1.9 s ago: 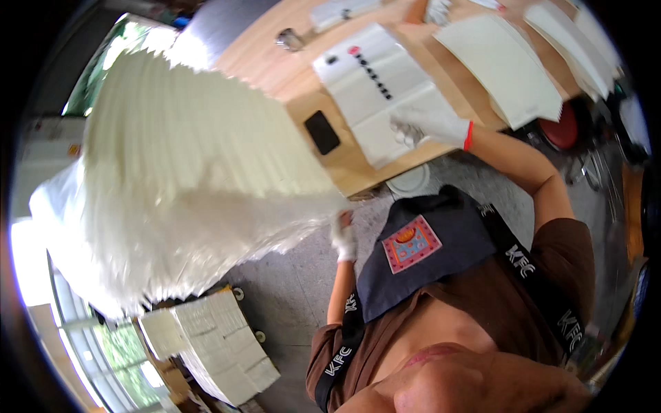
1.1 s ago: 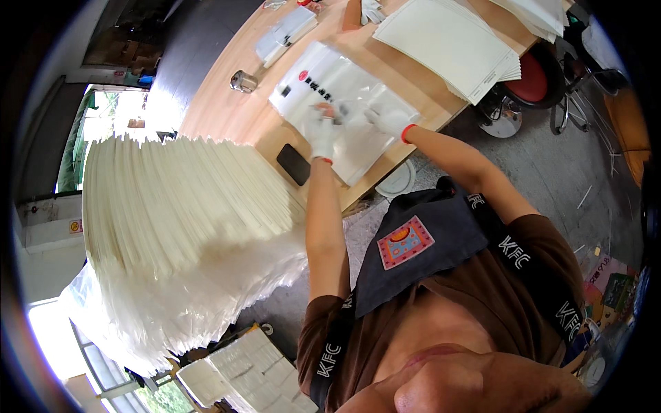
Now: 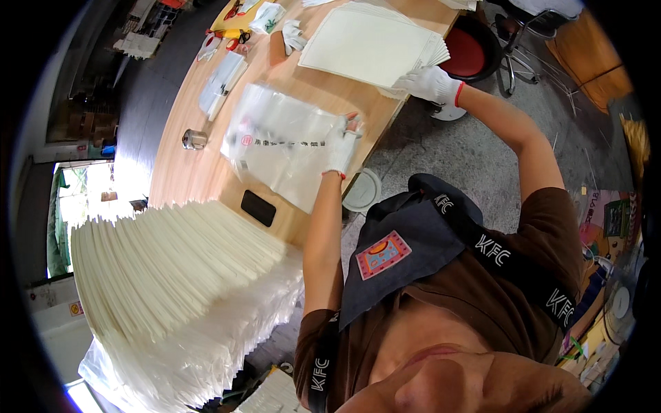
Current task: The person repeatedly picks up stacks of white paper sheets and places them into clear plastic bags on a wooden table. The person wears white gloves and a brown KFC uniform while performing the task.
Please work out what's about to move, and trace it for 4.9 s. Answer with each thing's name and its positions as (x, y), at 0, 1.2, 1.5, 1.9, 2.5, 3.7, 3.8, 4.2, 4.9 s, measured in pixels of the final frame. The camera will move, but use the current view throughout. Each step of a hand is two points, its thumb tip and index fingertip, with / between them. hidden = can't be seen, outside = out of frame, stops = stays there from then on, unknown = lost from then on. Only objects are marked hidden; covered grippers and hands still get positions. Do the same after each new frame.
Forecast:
clear printed plastic bag: (291, 145) (237, 185) (263, 159) (277, 163) (324, 187) (85, 333) (80, 333) hidden hidden
white paper sheets: (370, 47) (313, 155) (345, 162) (316, 164) (325, 186) (67, 313) (61, 317) hidden hidden
clear printed plastic bag: hidden hidden hidden hidden (265, 181) (265, 181) (265, 181) (265, 181) (282, 147)
left hand: (355, 120)/(355, 114) (284, 182)/(271, 152) (348, 202)/(342, 191) (329, 164)/(329, 157) (364, 259)/(359, 262) unknown
right hand: (412, 89)/(401, 84) (375, 139)/(378, 133) (346, 146)/(345, 148) (350, 180)/(347, 169) (419, 185)/(424, 181) (96, 243)/(112, 243) (85, 254)/(102, 251) (117, 256)/(143, 259) (361, 166)/(363, 175)

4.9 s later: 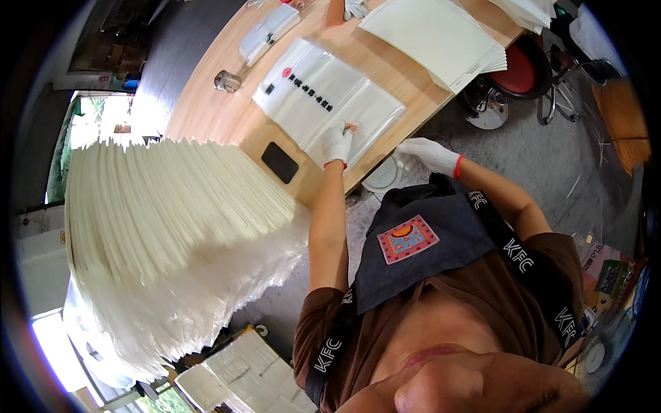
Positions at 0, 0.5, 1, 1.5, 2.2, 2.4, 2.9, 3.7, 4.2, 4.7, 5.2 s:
clear printed plastic bag: (328, 105) (324, 107) (326, 102) (342, 99) (349, 97) (348, 103) (317, 108) (298, 136) (330, 153) (335, 142) (249, 198)
white paper sheets: (432, 39) (432, 39) (432, 39) (432, 39) (448, 86) (438, 105) (397, 110) (343, 135) (342, 161) (331, 133) (258, 176)
left hand: (351, 130)/(347, 131) (346, 125)/(346, 130) (312, 97)/(310, 90) (377, 125)/(376, 118) (396, 112)/(396, 110) (402, 131)/(395, 116) (313, 114)/(308, 87) (378, 141)/(380, 125) (354, 222)/(351, 227) (363, 226)/(359, 229) (320, 182)/(317, 188)
right hand: (397, 146)/(396, 156) (363, 139)/(363, 150) (381, 118)/(382, 114) (395, 126)/(389, 123) (440, 126)/(442, 116) (447, 106)/(435, 103) (442, 136)/(443, 127) (385, 152)/(376, 133) (439, 176)/(445, 171) (458, 176)/(464, 175) (376, 151)/(363, 153)

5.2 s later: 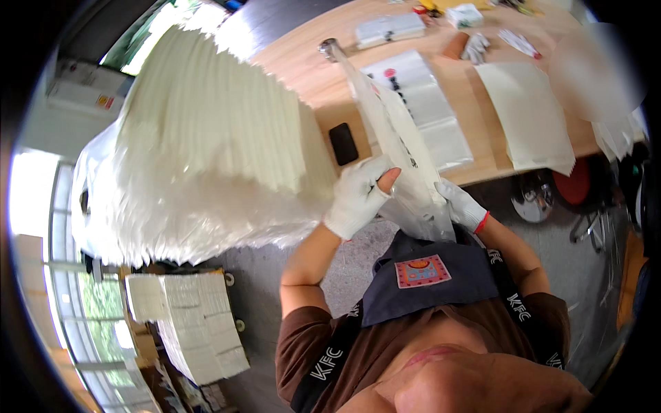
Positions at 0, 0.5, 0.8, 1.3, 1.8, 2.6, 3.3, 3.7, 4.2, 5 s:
clear printed plastic bag: (398, 145) (95, 96) hidden hidden hidden hidden hidden hidden hidden hidden
white paper sheets: (393, 134) (80, 77) hidden hidden hidden hidden hidden hidden hidden hidden
clear printed plastic bag: (421, 108) (421, 108) (421, 108) (423, 124) (428, 124) (457, 131) (457, 128) (452, 124) (456, 146) (466, 129)
white paper sheets: (525, 116) (525, 116) (525, 116) (525, 116) (525, 116) (525, 116) (527, 123) (481, 163) (502, 155) (442, 129)
left hand: (397, 174)/(389, 177) (52, 194)/(51, 185) (187, 244)/(180, 238) (425, 157)/(421, 152) (409, 124)/(407, 124) (444, 165)/(447, 158) (486, 145)/(490, 149) (461, 161)/(466, 151) (429, 119)/(437, 112) (475, 174)/(482, 172)
right hand: (440, 180)/(427, 176) (159, 25)/(176, 37) (277, 57)/(298, 90) (451, 205)/(448, 215) (431, 138)/(433, 146) (466, 184)/(466, 176) (514, 169)/(517, 166) (513, 181)/(505, 173) (510, 189)/(512, 183) (441, 166)/(446, 159)

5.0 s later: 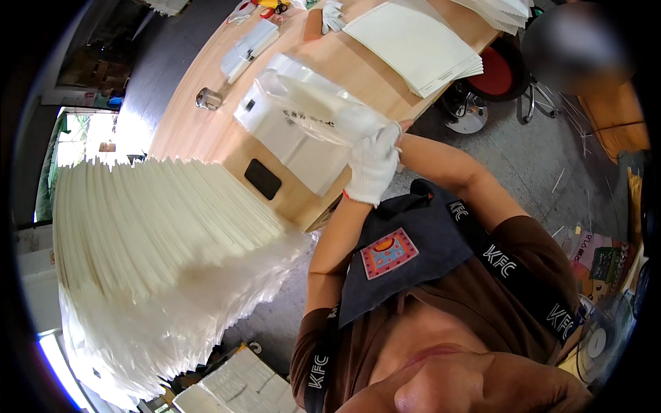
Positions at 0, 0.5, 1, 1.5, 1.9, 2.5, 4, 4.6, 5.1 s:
clear printed plastic bag: (318, 112) (328, 139) (334, 138) (335, 145) (127, 233) hidden hidden hidden hidden
white paper sheets: (336, 112) (342, 152) (333, 132) (330, 134) (110, 192) hidden hidden hidden hidden
clear printed plastic bag: hidden hidden (271, 88) (271, 88) (271, 88) (271, 88) (323, 119) (308, 117) (303, 124)
white paper sheets: (411, 43) (411, 43) (411, 43) (411, 43) (411, 43) (411, 43) (411, 43) (415, 41) (407, 105)
left hand: (383, 134)/(388, 127) (333, 202)/(330, 197) (341, 221)/(339, 222) (328, 194)/(330, 196) (85, 343)/(66, 321) (181, 364)/(173, 362) (385, 126)/(386, 117) (377, 112)/(378, 110) (377, 132)/(374, 118)
right hand: (353, 145)/(355, 135) (400, 143)/(403, 138) (421, 165)/(426, 163) (394, 154)/(388, 156) (213, 123)/(210, 135) (129, 169)/(153, 184) (330, 134)/(329, 126) (431, 92)/(428, 85) (440, 102)/(431, 103)

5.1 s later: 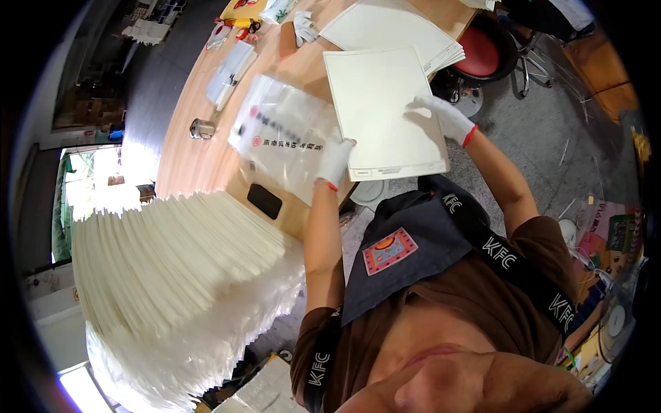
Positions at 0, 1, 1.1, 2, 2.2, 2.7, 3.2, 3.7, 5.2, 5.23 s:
clear printed plastic bag: (289, 147) (275, 147) (277, 151) (322, 162) (328, 160) (324, 158) (310, 167) (81, 300) hidden hidden
white paper sheets: (384, 114) (333, 142) (336, 151) (314, 178) (321, 172) (305, 159) (286, 168) (61, 314) hidden hidden
clear printed plastic bag: hidden hidden hidden hidden hidden (244, 127) (244, 127) (244, 127) (305, 129) (304, 128)
left hand: (365, 141)/(360, 126) (288, 158)/(282, 143) (306, 160)/(301, 144) (372, 190)/(371, 183) (337, 213)/(332, 213) (351, 229)/(346, 226) (318, 208)/(321, 210) unknown
right hand: (423, 100)/(414, 101) (398, 134)/(400, 128) (400, 142)/(404, 137) (377, 150)/(371, 134) (394, 147)/(398, 139) (416, 166)/(427, 164) (377, 161)/(370, 165) (68, 238)/(86, 236) (345, 133)/(352, 127) (348, 132)/(354, 127)

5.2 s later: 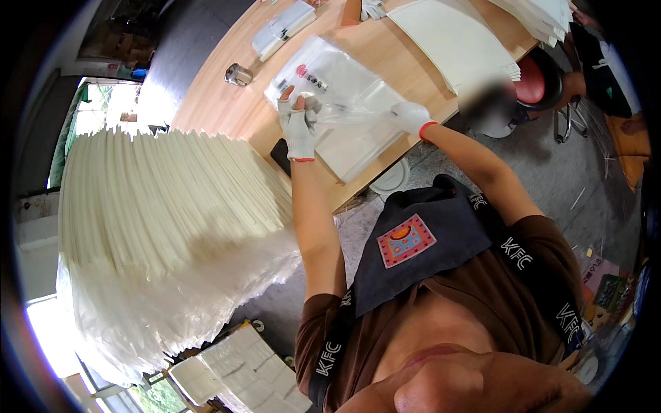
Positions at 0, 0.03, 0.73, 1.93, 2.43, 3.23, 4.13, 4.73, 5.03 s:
clear printed plastic bag: (346, 103) (346, 102) (354, 100) (367, 112) (344, 106) (355, 124) (368, 134) (158, 173) (45, 261)
white paper sheets: (452, 43) (452, 43) (454, 40) (461, 87) (421, 134) (369, 140) (366, 124) (130, 153) (28, 258)
left hand: (309, 100)/(307, 92) (313, 99)/(310, 90) (376, 121)/(376, 117) (376, 100)/(374, 85) (400, 168)/(402, 152) (357, 178)/(354, 177) (359, 209)/(360, 213) (87, 300)/(88, 283) (68, 357)/(68, 352)
right hand: (381, 118)/(389, 115) (385, 119)/(390, 115) (455, 99)/(451, 89) (466, 117)/(468, 112) (430, 121)/(426, 123) (426, 127)/(426, 119) (449, 143)/(451, 147) (245, 68)/(240, 86) (43, 203)/(54, 208)

